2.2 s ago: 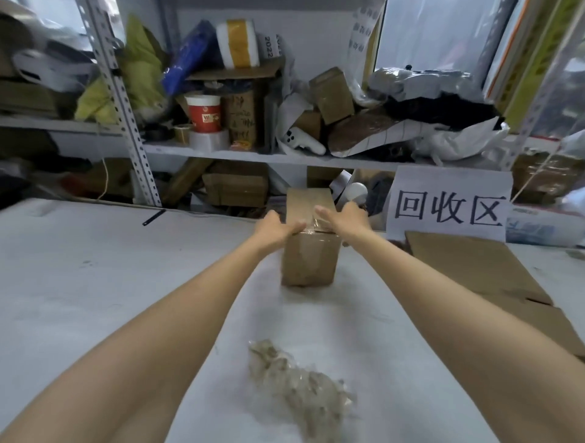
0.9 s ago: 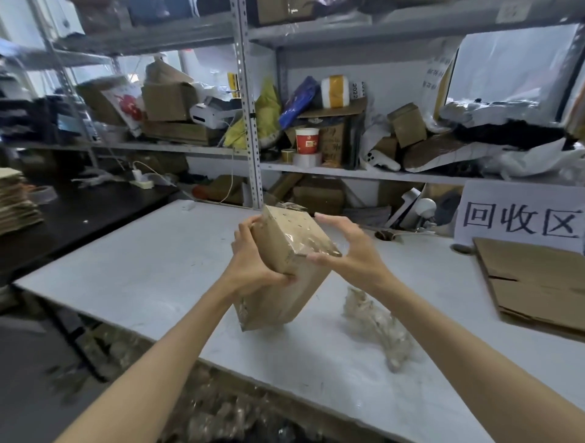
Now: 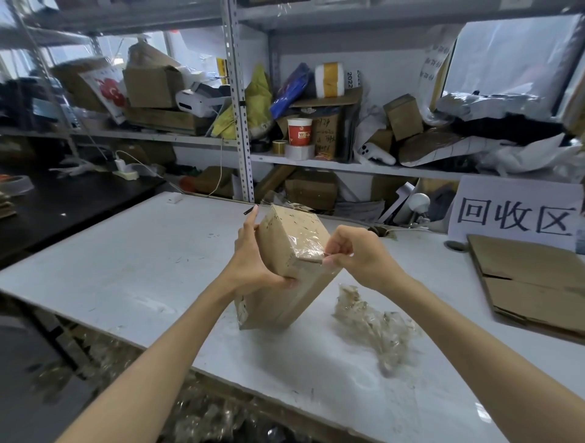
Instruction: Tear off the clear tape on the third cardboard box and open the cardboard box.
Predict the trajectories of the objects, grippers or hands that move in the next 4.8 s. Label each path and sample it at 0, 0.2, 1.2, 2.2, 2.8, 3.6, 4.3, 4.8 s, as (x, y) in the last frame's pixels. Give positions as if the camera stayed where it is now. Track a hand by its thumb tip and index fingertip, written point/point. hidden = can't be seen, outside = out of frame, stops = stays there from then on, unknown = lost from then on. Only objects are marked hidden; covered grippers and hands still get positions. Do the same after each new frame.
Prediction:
small brown cardboard box: (287, 269) (292, 271) (292, 264) (286, 264) (292, 271) (295, 253) (280, 260) (283, 260)
strip of clear tape: (309, 250) (310, 252) (311, 244) (321, 246) (323, 256) (327, 229) (316, 251) (320, 253)
left hand: (300, 280)/(258, 203) (301, 281)/(260, 206) (309, 272)/(253, 197) (314, 275)/(267, 205) (314, 268)/(260, 212) (314, 253)/(257, 199) (303, 246)/(251, 212) (311, 254)/(255, 208)
right hand: (324, 262)/(328, 255) (338, 258)/(332, 255) (319, 251)/(326, 246) (310, 250)/(335, 215) (335, 260)/(333, 259) (349, 220)/(373, 198) (319, 234)/(316, 231) (331, 242)/(323, 240)

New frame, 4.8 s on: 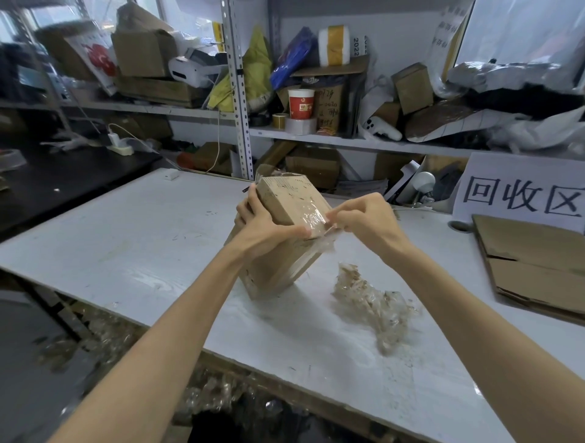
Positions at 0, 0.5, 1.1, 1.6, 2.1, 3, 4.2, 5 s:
small brown cardboard box: (282, 237) (290, 235) (291, 235) (295, 238) (293, 238) (282, 239) (300, 234) (299, 256)
strip of clear tape: (320, 230) (320, 236) (330, 237) (332, 249) (326, 243) (332, 235) (341, 243) (332, 222)
left hand: (311, 231)/(252, 183) (314, 234)/(265, 176) (328, 237)/(270, 174) (329, 249)/(278, 174) (318, 236)/(270, 172) (309, 229)/(241, 182) (322, 259)/(264, 187) (321, 233)/(251, 201)
right hand: (331, 219)/(323, 217) (309, 235)/(322, 229) (327, 232)/(331, 224) (327, 252)/(333, 239) (318, 241)/(327, 237) (343, 224)/(346, 233) (359, 224)/(357, 223) (341, 209)/(340, 193)

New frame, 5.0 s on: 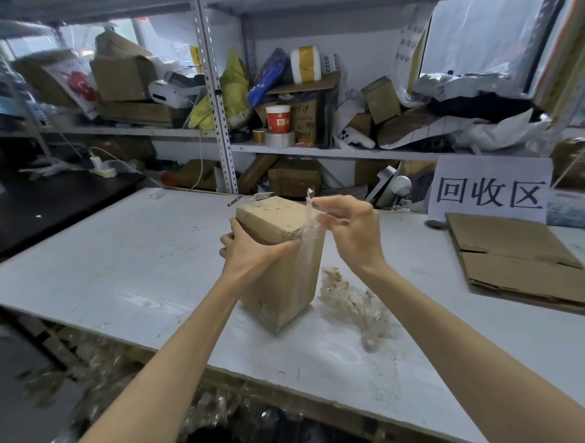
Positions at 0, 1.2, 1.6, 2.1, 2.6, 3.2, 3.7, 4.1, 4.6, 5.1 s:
small brown cardboard box: (282, 262) (269, 248) (266, 242) (280, 256) (280, 257) (285, 256) (287, 253) stops
strip of clear tape: (309, 228) (289, 228) (282, 234) (289, 239) (297, 251) (303, 256) (302, 257) (310, 267) (306, 268) (313, 279)
left hand: (299, 239)/(234, 214) (280, 234)/(231, 215) (270, 232)/(231, 213) (271, 235)/(261, 233) (274, 241)/(259, 234) (285, 246)/(262, 230) (283, 236)/(256, 223) (287, 242)/(260, 223) (295, 248)/(260, 224) (305, 246)/(261, 224)
right hand: (316, 215)/(314, 201) (293, 239)/(286, 217) (297, 233)/(294, 238) (293, 236)/(290, 227) (302, 252)/(295, 251) (309, 250)/(301, 250) (300, 269)/(306, 253) (320, 270)/(315, 266) (311, 274)/(310, 265) (303, 282)/(305, 253)

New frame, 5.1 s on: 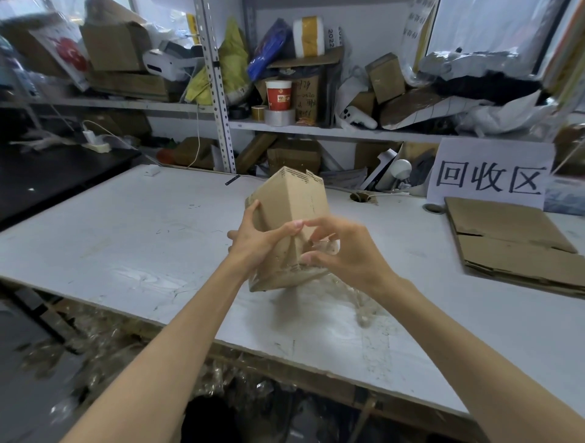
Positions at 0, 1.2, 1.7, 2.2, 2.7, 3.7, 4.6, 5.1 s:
small brown cardboard box: (288, 228) (291, 227) (293, 227) (296, 227) (285, 228) (267, 236) (256, 238) (243, 237)
strip of clear tape: (311, 254) (308, 259) (311, 263) (314, 262) (322, 267) (317, 254) (335, 247) (268, 245)
left hand: (304, 221)/(259, 200) (315, 219)/(258, 206) (316, 219)/(260, 204) (321, 220)/(265, 204) (291, 208)/(257, 212) (286, 238)/(252, 215) (264, 234)/(248, 219) (229, 224)/(227, 200)
right hand: (301, 257)/(304, 227) (313, 256)/(317, 253) (320, 265)/(321, 262) (324, 259)/(323, 258) (338, 269)/(336, 270) (329, 259)/(321, 240) (345, 244)/(341, 231) (279, 240)/(270, 232)

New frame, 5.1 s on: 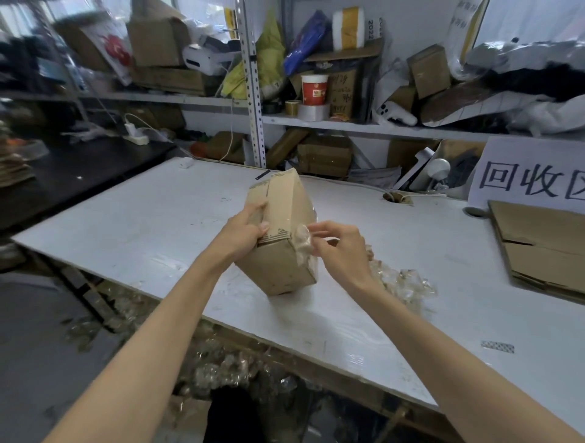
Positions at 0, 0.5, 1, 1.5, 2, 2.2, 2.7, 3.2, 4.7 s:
small brown cardboard box: (278, 233) (274, 232) (275, 227) (287, 230) (282, 226) (275, 201) (295, 217) (281, 213) (293, 244)
strip of clear tape: (303, 242) (305, 245) (379, 222) (359, 267) hidden hidden hidden hidden hidden
strip of clear tape: hidden hidden hidden hidden hidden hidden hidden (311, 234) (315, 253)
left hand: (265, 219)/(263, 195) (286, 217)/(251, 198) (276, 218)/(246, 197) (294, 221)/(264, 195) (292, 217)/(257, 192) (282, 199)/(238, 179) (259, 183)/(242, 188) (258, 177)/(245, 175) (317, 228)/(278, 173)
right hand: (315, 238)/(306, 230) (297, 238)/(310, 235) (383, 216)/(386, 215) (370, 269)/(368, 273) (333, 265)/(339, 234) (313, 238)/(324, 218) (331, 230)/(335, 221) (327, 204)/(320, 225) (326, 208)/(344, 160)

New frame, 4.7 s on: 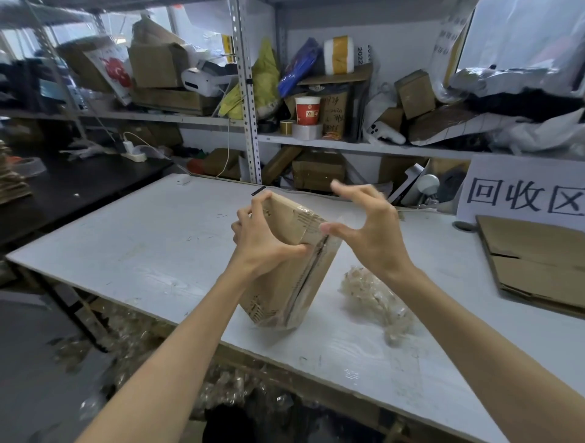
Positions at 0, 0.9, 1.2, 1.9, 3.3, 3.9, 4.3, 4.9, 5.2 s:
small brown cardboard box: (288, 260) (285, 264) (282, 264) (278, 259) (275, 262) (275, 260) (275, 259) (273, 257) (270, 258)
strip of clear tape: (309, 269) (313, 270) (314, 271) (335, 225) (306, 255) (294, 256) (301, 248) (310, 240) (307, 243)
left hand: (311, 245)/(273, 192) (319, 253)/(281, 200) (325, 253)/(276, 198) (292, 238)/(253, 188) (300, 233)/(262, 209) (286, 223)/(274, 207) (285, 217)/(274, 203) (283, 215)/(273, 202) (279, 217)/(268, 204)
right hand: (318, 226)/(335, 181) (327, 237)/(332, 236) (316, 228)/(329, 220) (335, 218)/(345, 218) (314, 223)/(313, 216) (320, 237)/(318, 234) (320, 218)/(327, 218) (322, 219)/(315, 222) (308, 205)/(309, 215)

